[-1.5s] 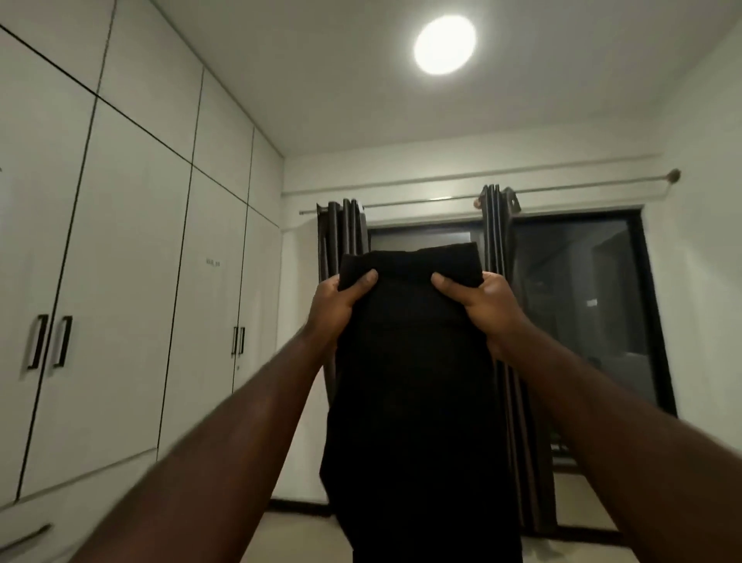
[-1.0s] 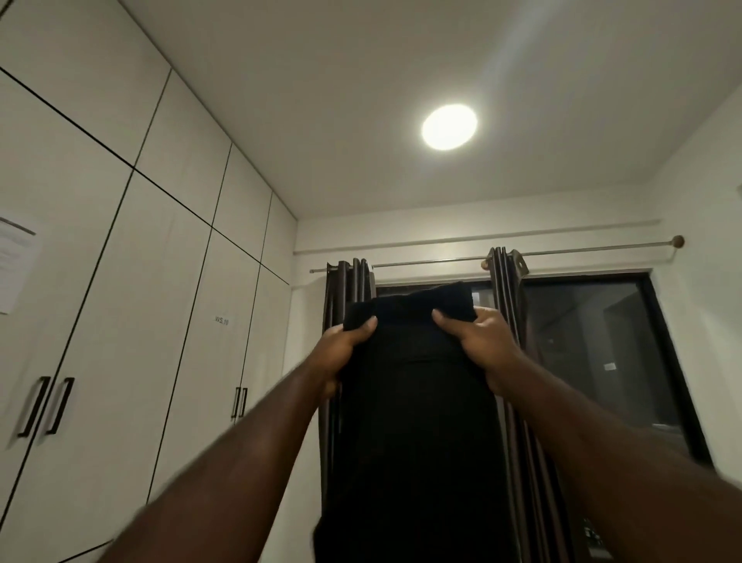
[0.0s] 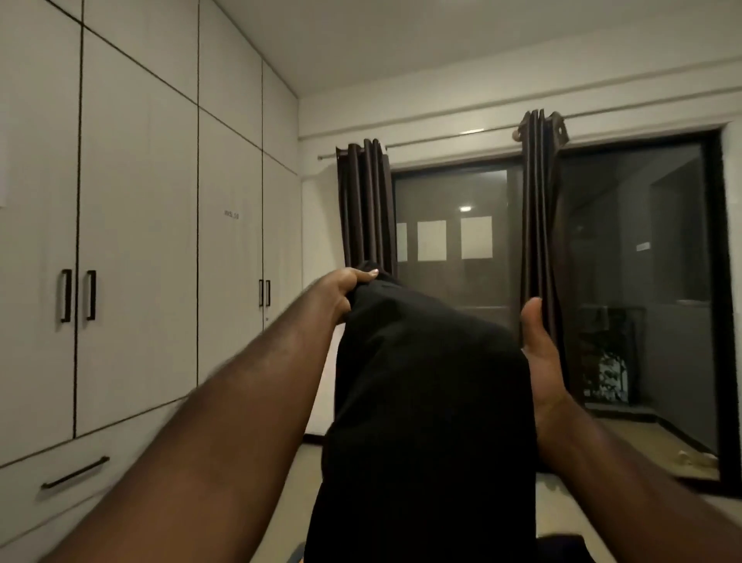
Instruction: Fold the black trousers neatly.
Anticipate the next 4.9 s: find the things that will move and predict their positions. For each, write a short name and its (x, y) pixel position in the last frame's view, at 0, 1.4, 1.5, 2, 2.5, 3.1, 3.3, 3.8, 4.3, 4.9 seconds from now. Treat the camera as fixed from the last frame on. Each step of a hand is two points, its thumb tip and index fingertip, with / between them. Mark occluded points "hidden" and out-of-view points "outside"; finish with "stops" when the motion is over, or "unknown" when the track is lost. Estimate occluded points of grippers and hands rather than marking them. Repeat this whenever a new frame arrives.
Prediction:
black trousers: (429, 430) outside outside outside outside outside outside outside outside (402, 478)
left hand: (387, 278)/(375, 290) (434, 444)/(434, 441) (434, 446)/(423, 431) (414, 431)/(388, 367) (414, 428)/(403, 374) (424, 457)/(422, 418) (410, 444)/(413, 422) (384, 423)/(381, 420) (379, 424)/(378, 415) (369, 402)/(371, 394)
right hand: (531, 296)/(469, 334) (516, 420)/(507, 438) (515, 426)/(508, 441) (502, 456)/(496, 421) (493, 445)/(485, 433) (496, 446)/(493, 439) (485, 450)/(483, 445) (473, 496)/(469, 468) (461, 469)/(455, 460) (443, 419)/(437, 414)

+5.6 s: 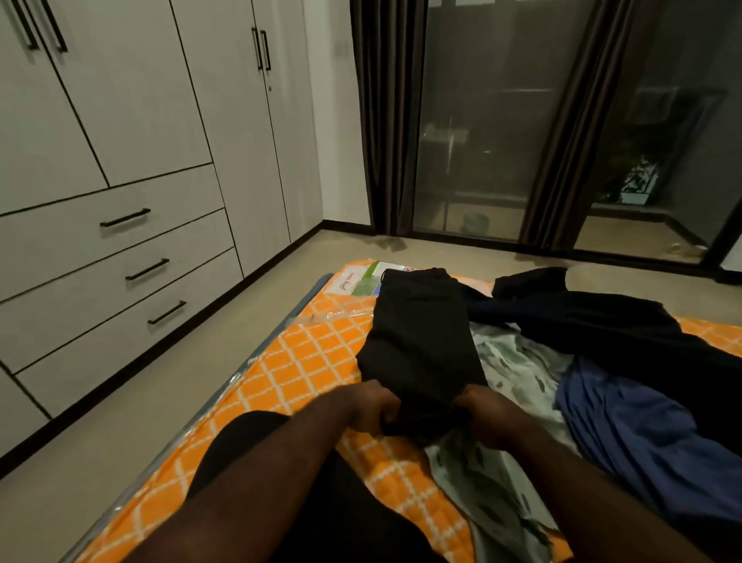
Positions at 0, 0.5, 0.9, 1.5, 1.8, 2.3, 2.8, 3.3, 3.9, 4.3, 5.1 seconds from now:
black trousers: (422, 346) (425, 362) (421, 357) (414, 336) (410, 337) (407, 341) (402, 354) (400, 356) (402, 356) (405, 352) (397, 339)
left hand: (377, 434)/(389, 415) (358, 458)/(399, 398) (374, 438)/(393, 397) (366, 350)/(364, 370) (357, 348)/(356, 363) (354, 346)/(351, 359) (351, 366)/(342, 370) (350, 367)/(354, 353) (332, 387)/(355, 365) (346, 369)/(361, 357) (341, 328)/(349, 339)
right hand: (464, 418)/(452, 413) (486, 461)/(448, 410) (478, 439)/(451, 405) (449, 369)/(450, 362) (442, 357)/(443, 353) (442, 354)/(443, 349) (433, 365)/(433, 364) (448, 382)/(434, 369) (462, 405)/(437, 370) (465, 392)/(443, 368) (449, 360)/(441, 346)

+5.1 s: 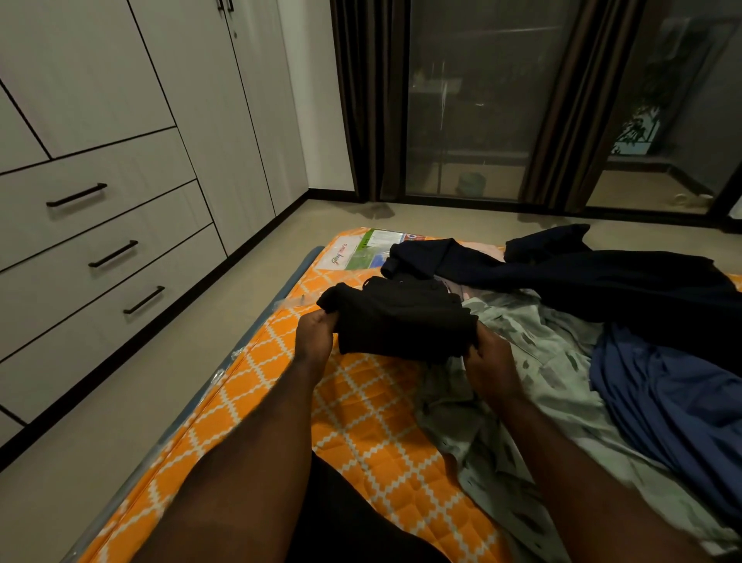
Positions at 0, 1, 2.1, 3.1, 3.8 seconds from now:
black trousers: (403, 319) (411, 337) (400, 355) (390, 337) (377, 335)
left hand: (336, 311)/(346, 322) (373, 305)/(351, 285) (406, 333)/(391, 324) (392, 332)/(373, 342) (373, 327)/(331, 331)
right hand: (466, 341)/(456, 324) (468, 317)/(462, 335) (410, 337)/(416, 316) (408, 330)/(438, 323) (410, 342)/(419, 333)

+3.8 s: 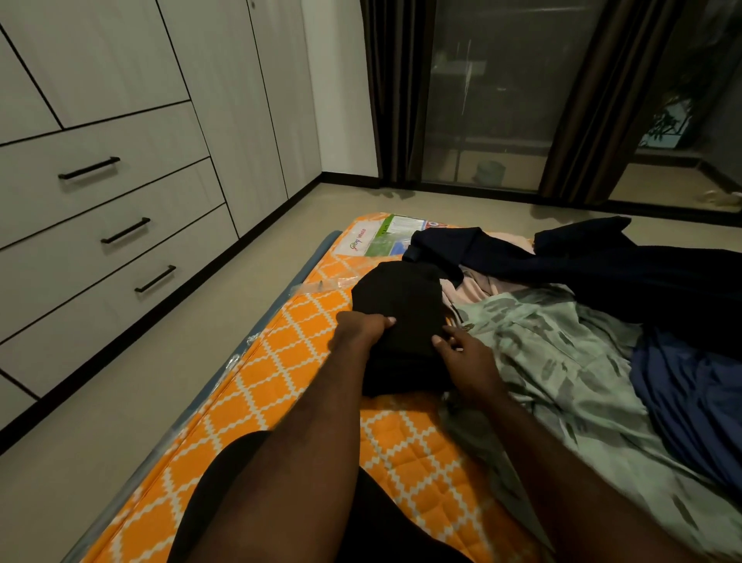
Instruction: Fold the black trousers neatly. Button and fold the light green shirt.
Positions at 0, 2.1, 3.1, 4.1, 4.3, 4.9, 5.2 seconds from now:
black trousers: (403, 327) (268, 360) (268, 344) stops
light green patterned shirt: (562, 383) (562, 383) (523, 391) (545, 457) (534, 430) (517, 411) (499, 385)
blue garment: (693, 397) (693, 397) (693, 397) (693, 397) (693, 397) (693, 397) outside
left hand: (397, 318)/(351, 320) (326, 315)/(287, 302) (487, 383)/(460, 368) unknown
right hand: (437, 336)/(444, 327) (325, 373)/(335, 343) (529, 400)/(539, 350) (478, 426)/(462, 431) (509, 369)/(496, 374) (571, 391)/(591, 378) (614, 395)/(612, 385)

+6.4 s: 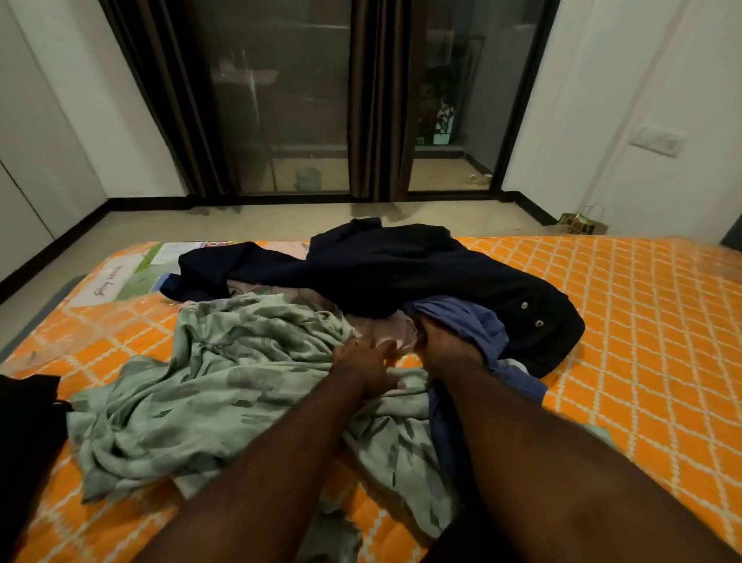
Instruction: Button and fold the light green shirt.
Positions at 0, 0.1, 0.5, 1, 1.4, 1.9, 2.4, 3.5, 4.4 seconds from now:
light green patterned shirt: (249, 389) (250, 391) (255, 382) (251, 375) (265, 381) (221, 353) stops
blue garment: (475, 348) (483, 347) (478, 341) (466, 351) (454, 366) (474, 351) (487, 352) (519, 320) (582, 360)
dark navy garment with buttons: (406, 269) (406, 269) (406, 269) (406, 269) (406, 269) (447, 269) (454, 274) (482, 266) (561, 294)
left hand: (403, 381)/(392, 344) (390, 371)/(386, 352) (384, 359)/(377, 349) (382, 342)/(381, 322) (270, 301)/(270, 308) (396, 322)/(386, 268) (414, 290)/(419, 286) (417, 287)/(412, 282) (455, 290)/(441, 295)
right hand: (418, 334)/(424, 318) (423, 333)/(431, 311) (404, 316)/(412, 278) (437, 303)/(437, 307) (500, 309)/(504, 303) (408, 281)/(446, 250) (416, 328)/(443, 300) (489, 268)/(496, 248) (507, 294)/(533, 272)

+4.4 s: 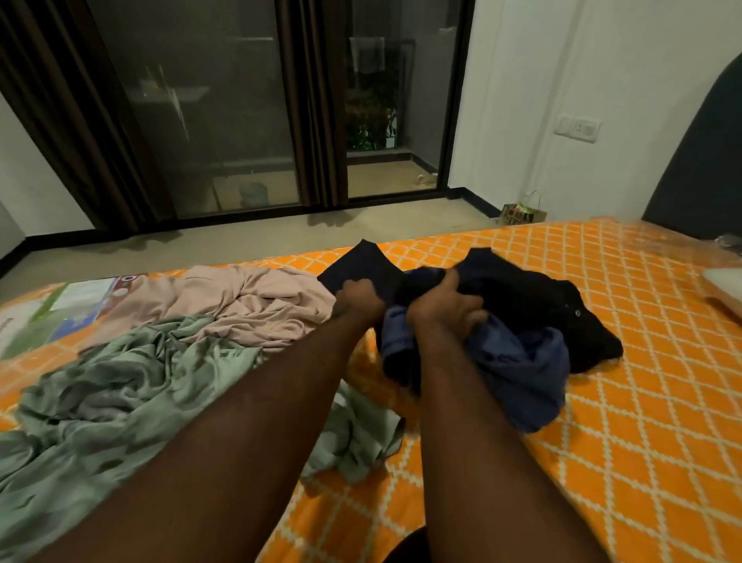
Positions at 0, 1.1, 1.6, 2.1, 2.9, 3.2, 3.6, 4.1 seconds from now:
light green patterned shirt: (133, 400) (174, 445) (161, 445) (149, 454) (131, 503) (129, 506) (114, 556) (139, 491)
blue garment: (499, 360) (435, 354) stops
dark navy garment with buttons: (475, 293) (410, 299) stops
left hand: (380, 299)/(368, 306) (103, 482)/(72, 460) (36, 471)/(24, 486) (16, 476)/outside outside outside (6, 465)/outside (24, 408)/(25, 376)
right hand: (427, 299)/(451, 272) (165, 486)/(123, 442) (164, 527)/(165, 467) (140, 456)/(158, 442) (45, 472)/(1, 485) (76, 431)/(105, 407) (51, 535)/(53, 523) (66, 421)/(60, 415)

